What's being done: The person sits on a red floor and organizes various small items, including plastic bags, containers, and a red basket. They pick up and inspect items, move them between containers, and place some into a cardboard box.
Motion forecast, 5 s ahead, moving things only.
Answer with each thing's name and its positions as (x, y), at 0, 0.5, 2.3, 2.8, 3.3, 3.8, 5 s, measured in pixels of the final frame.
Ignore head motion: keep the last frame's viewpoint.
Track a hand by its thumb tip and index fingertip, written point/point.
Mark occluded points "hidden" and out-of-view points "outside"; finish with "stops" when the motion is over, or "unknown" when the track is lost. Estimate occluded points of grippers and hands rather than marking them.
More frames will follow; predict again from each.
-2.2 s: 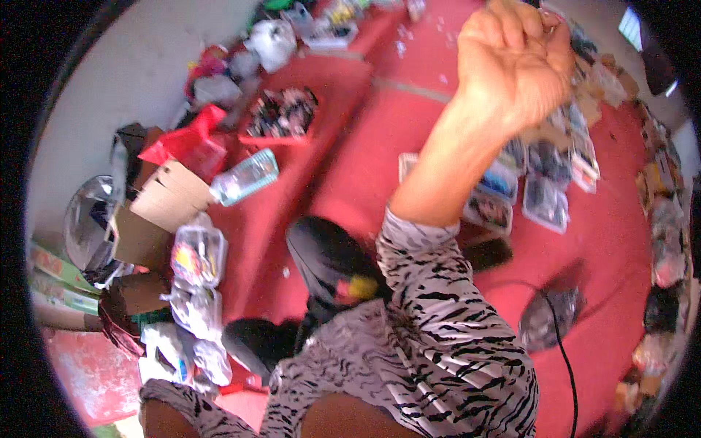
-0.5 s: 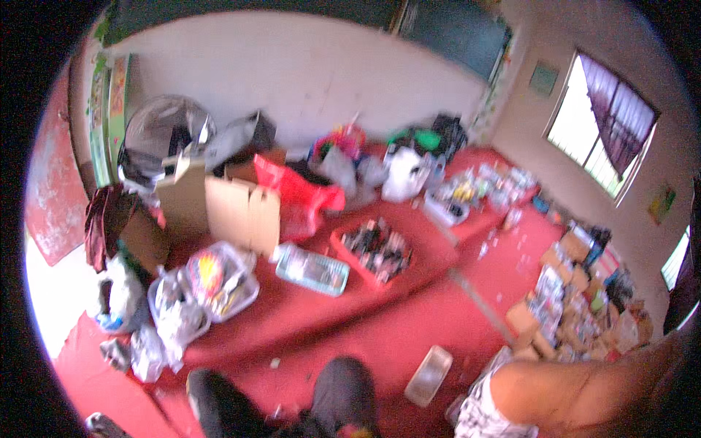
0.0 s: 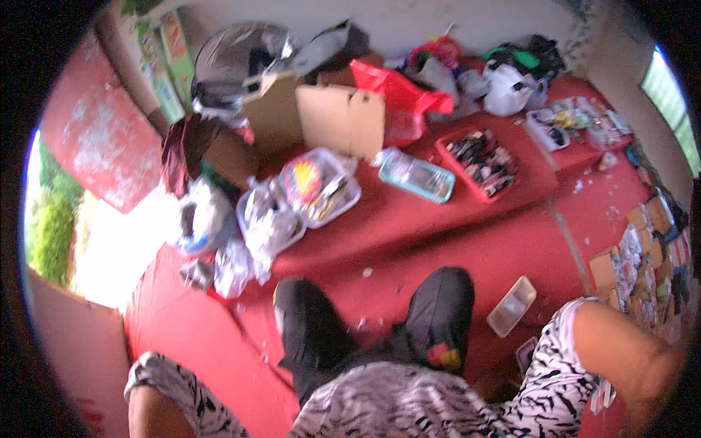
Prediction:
left hand: (384, 416)/(362, 386) (353, 430)/(333, 396) (147, 434)/(145, 404) (320, 365)/(283, 337) (325, 308)/(317, 306) (354, 233)/(353, 227) (338, 272)/(339, 270)
right hand: (662, 217)/(658, 202) (651, 186)/(642, 172) unknown

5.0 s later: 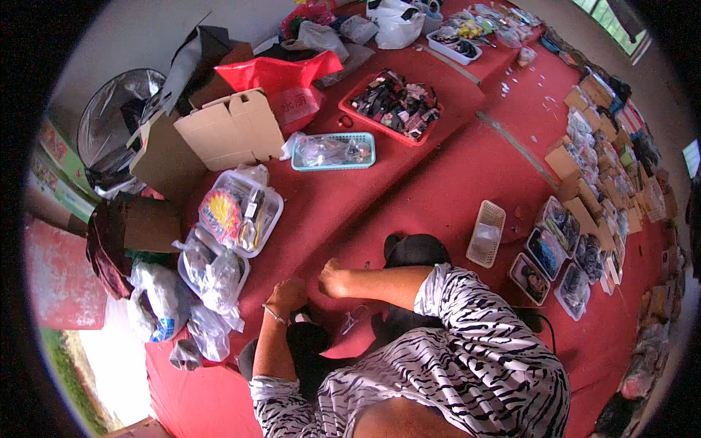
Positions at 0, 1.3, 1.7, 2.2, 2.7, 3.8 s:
left hand: (301, 292)/(301, 289) (322, 289)/(320, 286) (320, 289)/(318, 286) (329, 292)/(324, 287) (330, 288)/(324, 276) (322, 284)/(318, 279)
right hand: (325, 284)/(324, 280) (275, 221)/(276, 223) (271, 222)/(271, 223) (269, 218)/(270, 222) (265, 218)/(265, 221) (266, 266)/(272, 269)

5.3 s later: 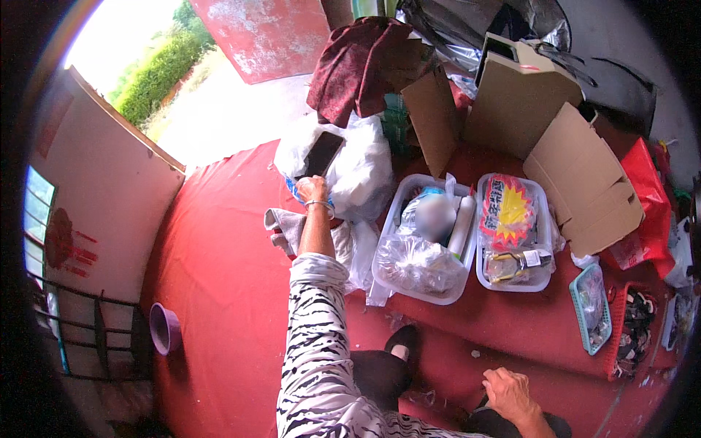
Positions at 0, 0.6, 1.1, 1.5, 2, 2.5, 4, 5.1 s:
smartphone: (321, 155) (325, 156) (316, 175) (528, 316) (595, 385) (604, 401) (598, 400) (335, 195)
left hand: (320, 173)/(310, 182) (314, 170)/(315, 175) (301, 189)/(302, 188) (455, 330)/(463, 328) (548, 391)/(557, 396) (554, 415)/(556, 413) (547, 424)/(553, 417) (327, 212)/(322, 218)
right hand: (486, 385)/(489, 378) (490, 388)/(494, 381) (485, 396)/(489, 393) (526, 396)/(558, 328) (602, 392)/(615, 349) (613, 424)/(633, 364) (610, 436)/(633, 363) (566, 356)/(551, 347)

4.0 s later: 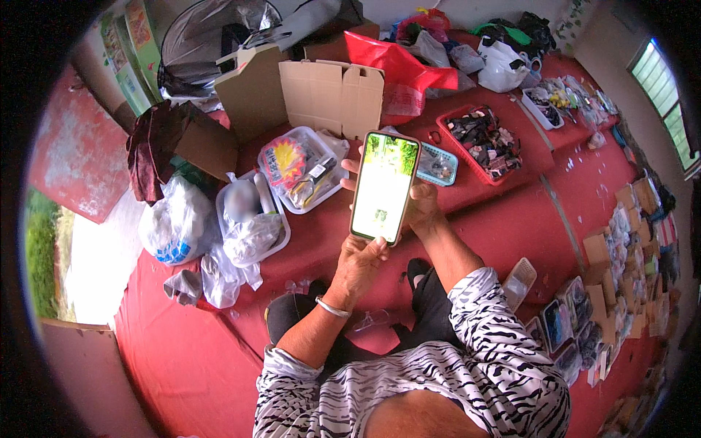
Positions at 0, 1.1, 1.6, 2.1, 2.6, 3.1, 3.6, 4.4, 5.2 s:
smartphone: (384, 188) (181, 241) (176, 220) stops
left hand: (384, 240)/(385, 233) (187, 255)/(186, 260) (191, 235)/(195, 231) (337, 222)/(344, 223) (409, 220)/(408, 212) (411, 208)/(417, 210) (417, 201)/(419, 203) (418, 233)/(415, 228) (417, 232)/(421, 229)
right hand: (421, 191)/(370, 144) (348, 195)/(336, 200) (349, 217)/(342, 222) (385, 269)/(385, 258) (480, 345)/(477, 349) (483, 389)/(478, 393) (448, 430)/(442, 434) (509, 383)/(502, 386) (513, 387)/(503, 383)

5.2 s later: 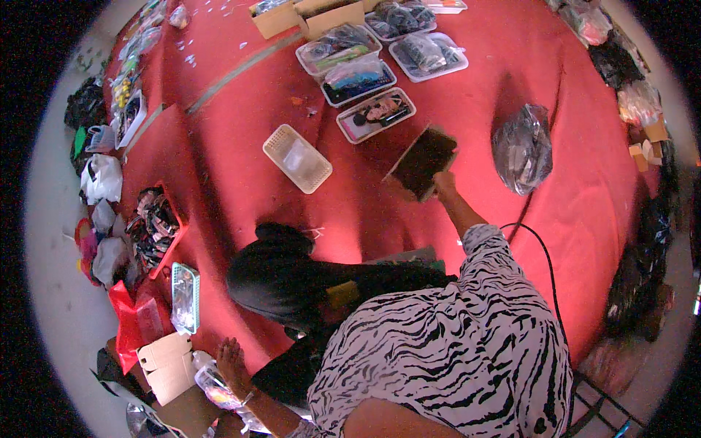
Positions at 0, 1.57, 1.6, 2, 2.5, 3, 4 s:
small brown cardboard box: (421, 164) (342, 211) (333, 224) (205, 402) stops
teal plastic basket of bagged items: (185, 298) (185, 298) (185, 298) (185, 298) (183, 295) (203, 316) (215, 324)
left hand: (227, 350)/(225, 340) (268, 307)/(265, 302) (268, 308)/(266, 303) (280, 308)/(280, 304) (273, 321)/(270, 316) (292, 315)/(281, 299) (281, 331)/(276, 320)
right hand: (425, 159)/(419, 168) (364, 138)/(361, 150) (355, 139)/(353, 151) (204, 246)/(209, 243) (203, 278)/(201, 272) (234, 313)/(236, 309) (216, 302)/(215, 297)

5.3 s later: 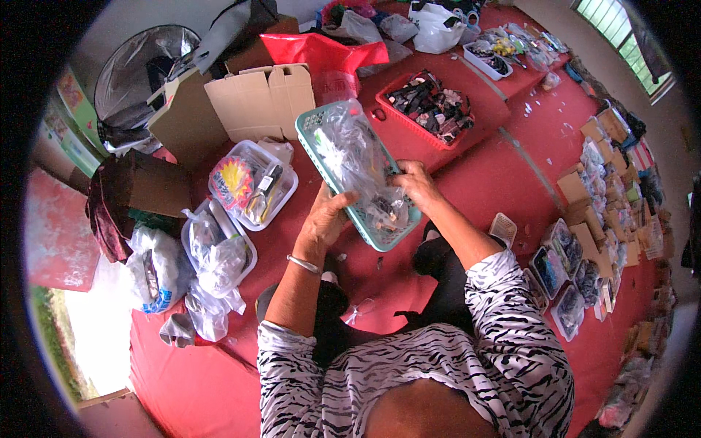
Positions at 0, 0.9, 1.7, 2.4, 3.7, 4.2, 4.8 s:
teal plastic basket of bagged items: (358, 175) (388, 186) (383, 189) (365, 187) (349, 188) (344, 202) (317, 178)
left hand: (353, 193)/(347, 171) (373, 206)/(375, 181) (371, 201)/(375, 180) (363, 198)/(372, 184) (333, 181)/(337, 175) (327, 181)/(318, 183) (368, 210)/(361, 193)
right hand: (387, 176)/(384, 170) (379, 163)/(386, 142) (388, 170)/(386, 157) (413, 140)/(411, 137) (372, 200)/(371, 197) (373, 208)/(368, 208) (335, 192)/(336, 194)

